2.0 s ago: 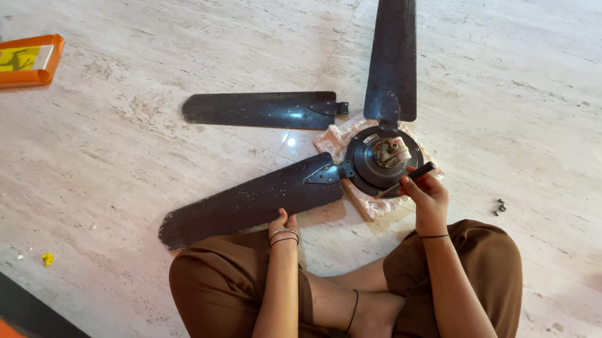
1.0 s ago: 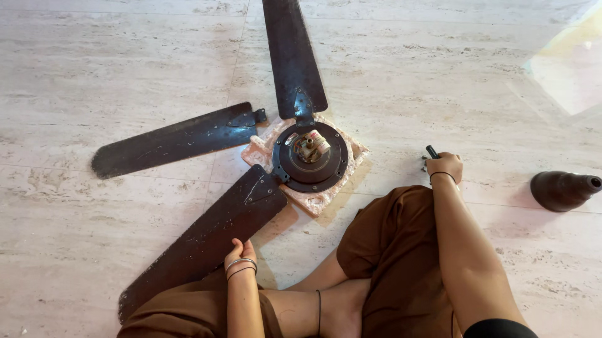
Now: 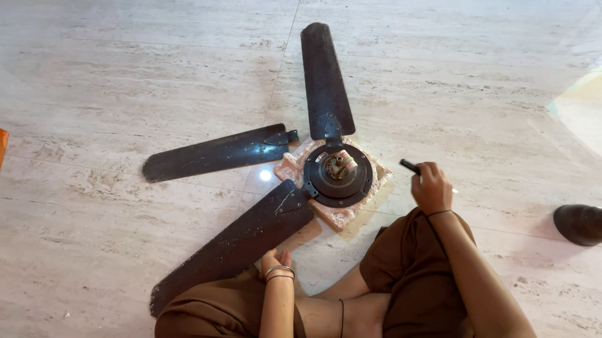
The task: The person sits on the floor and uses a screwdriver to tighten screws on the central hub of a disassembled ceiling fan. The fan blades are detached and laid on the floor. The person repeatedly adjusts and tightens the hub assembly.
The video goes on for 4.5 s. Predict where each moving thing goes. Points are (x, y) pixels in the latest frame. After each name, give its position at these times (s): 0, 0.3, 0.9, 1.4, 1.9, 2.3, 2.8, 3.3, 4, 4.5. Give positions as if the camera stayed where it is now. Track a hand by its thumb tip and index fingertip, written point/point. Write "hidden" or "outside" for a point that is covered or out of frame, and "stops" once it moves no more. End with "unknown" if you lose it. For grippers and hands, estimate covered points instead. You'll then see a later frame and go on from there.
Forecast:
black-handled screwdriver: (418, 171) (331, 207) (325, 194) (322, 189) (323, 191) (321, 192) (324, 193) (329, 186) (329, 183) (335, 178)
dark fan blade with chipped paint: (235, 246) (233, 241) (247, 244) (246, 241) (241, 243) (239, 246) (233, 251) stops
left hand: (272, 249)/(273, 254) (277, 241)/(275, 235) (296, 245)/(299, 246) (272, 243)/(276, 240) (277, 248)/(277, 241) (279, 249)/(274, 245) (276, 252)/(272, 247) stops
right hand: (417, 173)/(419, 168) (336, 209)/(333, 199) (330, 196)/(328, 188) (320, 196)/(323, 186) (322, 196)/(324, 189) (319, 200)/(323, 193) (321, 199)/(323, 191) (324, 190)/(330, 180) (323, 192)/(330, 179) (327, 186)/(329, 172)

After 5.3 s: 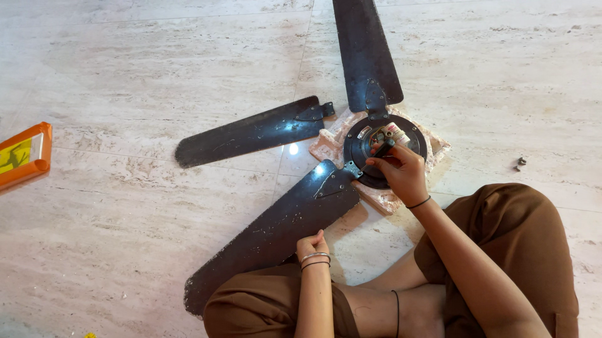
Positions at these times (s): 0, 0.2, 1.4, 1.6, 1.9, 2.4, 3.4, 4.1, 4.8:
black-handled screwdriver: (383, 151) (395, 150) (370, 179) (368, 180) (366, 180) (363, 182) (360, 186) stops
dark fan blade with chipped paint: (275, 233) (276, 233) (277, 230) (273, 228) (252, 229) (254, 247) (258, 227) (271, 228) (277, 226)
left hand: (315, 232)/(312, 228) (316, 234)/(312, 228) (318, 232)/(311, 227) (317, 229)/(309, 226) (313, 225)/(292, 215) (317, 233)/(303, 225) (305, 227)/(299, 226) (314, 228)/(308, 224) (317, 226)/(317, 227)
right hand: (372, 161)/(375, 148) (377, 155)/(380, 153) (368, 175)/(361, 168) (374, 173)/(361, 168) (371, 175)/(360, 167) (359, 185)/(357, 172) stops

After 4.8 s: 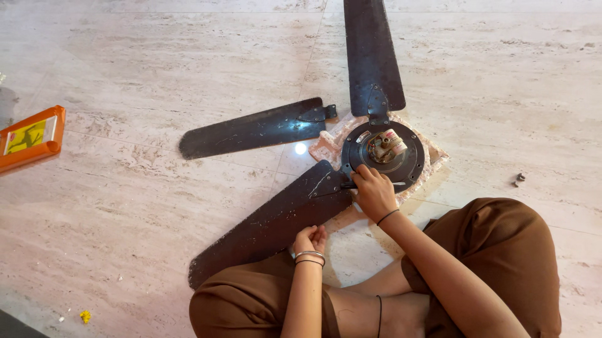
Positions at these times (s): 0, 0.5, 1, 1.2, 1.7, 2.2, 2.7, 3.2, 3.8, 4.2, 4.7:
black-handled screwdriver: (354, 186) (355, 186) (364, 173) (357, 178) (356, 175) (366, 174) (359, 180) (370, 170) (356, 178) (351, 172) (346, 172)
left hand: (313, 226)/(313, 227) (337, 211)/(338, 226) (356, 214)/(358, 212) (361, 214)/(365, 214) (357, 211)/(359, 210) (361, 210)/(363, 210) (357, 208)/(359, 213) (352, 202)/(354, 210) (347, 205)/(348, 210) (344, 204)/(346, 208) (345, 206)/(344, 207)
right hand: (353, 190)/(351, 174) (358, 191)/(352, 170) (367, 174)/(359, 158) (358, 178)/(353, 160) (360, 174)/(358, 148) (371, 170)/(372, 147) (368, 172)/(363, 152) (379, 160)/(379, 140) (360, 177)/(354, 167) (354, 174)/(353, 144) (347, 185)/(348, 145)

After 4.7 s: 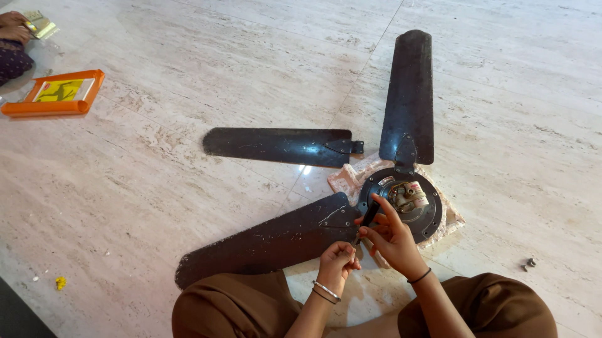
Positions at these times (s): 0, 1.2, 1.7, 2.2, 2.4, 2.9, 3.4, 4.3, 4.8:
black-handled screwdriver: (367, 221) (383, 201) (383, 200) (376, 203) (375, 205) (374, 209) (368, 219) (396, 208) (394, 206)
right hand: (365, 233)/(375, 195) (394, 213)/(395, 182) (391, 213)/(394, 181) (383, 202)/(379, 186) (382, 205)/(378, 191) (376, 201)/(380, 190) (381, 206)/(376, 199) (416, 198)/(417, 190) (406, 199)/(409, 190)

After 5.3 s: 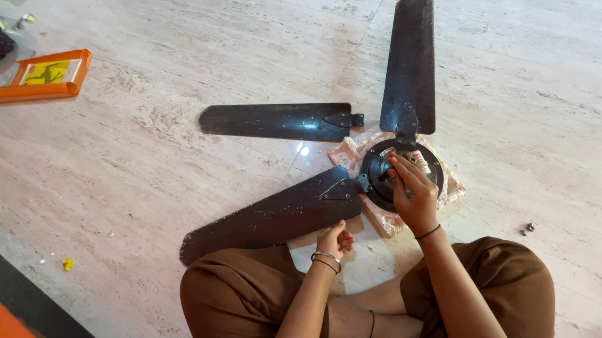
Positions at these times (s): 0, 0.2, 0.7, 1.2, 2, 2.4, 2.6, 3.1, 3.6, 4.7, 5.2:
left hand: (342, 222)/(342, 230) (342, 222)/(343, 230) (340, 223)/(342, 230) (339, 222)/(339, 228) (338, 223)/(340, 229) (328, 219)/(329, 224) (317, 220)/(312, 218) stops
right hand: (391, 170)/(392, 158) (383, 175)/(385, 163) (380, 174)/(381, 161) (381, 172)/(383, 165) (380, 173)/(380, 160) (372, 176)/(382, 163) (370, 178)/(376, 160) (372, 176)/(379, 159) (372, 176)/(379, 161) (375, 176)/(382, 160) (383, 172)/(392, 158)

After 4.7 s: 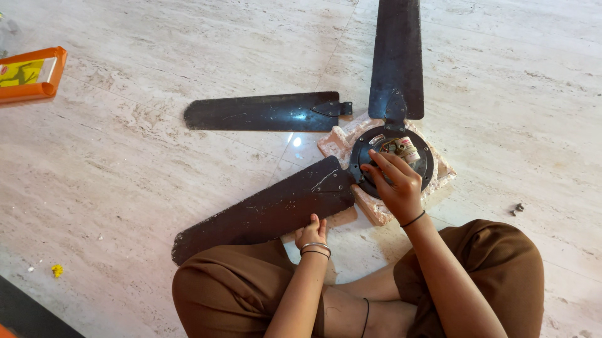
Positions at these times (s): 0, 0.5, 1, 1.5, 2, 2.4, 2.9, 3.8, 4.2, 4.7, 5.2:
black-handled screwdriver: (371, 167) (377, 162) (378, 163) (374, 165) (366, 172) (363, 174) (367, 176) (364, 179) (360, 185) hidden hidden
dark fan blade with chipped paint: (266, 209) (260, 210) (257, 212) (256, 212) (257, 213) (258, 213) (262, 214) (256, 217) (257, 216) (265, 213) (267, 212)
left hand: (316, 216)/(307, 216) (314, 216)/(306, 215) (314, 215)/(308, 217) (314, 216)/(310, 217) (315, 217)/(309, 218) (315, 216)/(308, 217) (315, 218)/(306, 216) (314, 219)/(308, 220) (314, 219)/(309, 227) (316, 218)/(308, 218) (317, 214)/(319, 220)
right hand: (365, 166)/(372, 150) (373, 161)/(381, 147) (375, 161)/(382, 148) (371, 164)/(377, 150) (366, 171)/(365, 159) (354, 189)/(357, 174) (368, 175)/(363, 170) (363, 179)/(362, 179) (352, 189)/(361, 185) stops

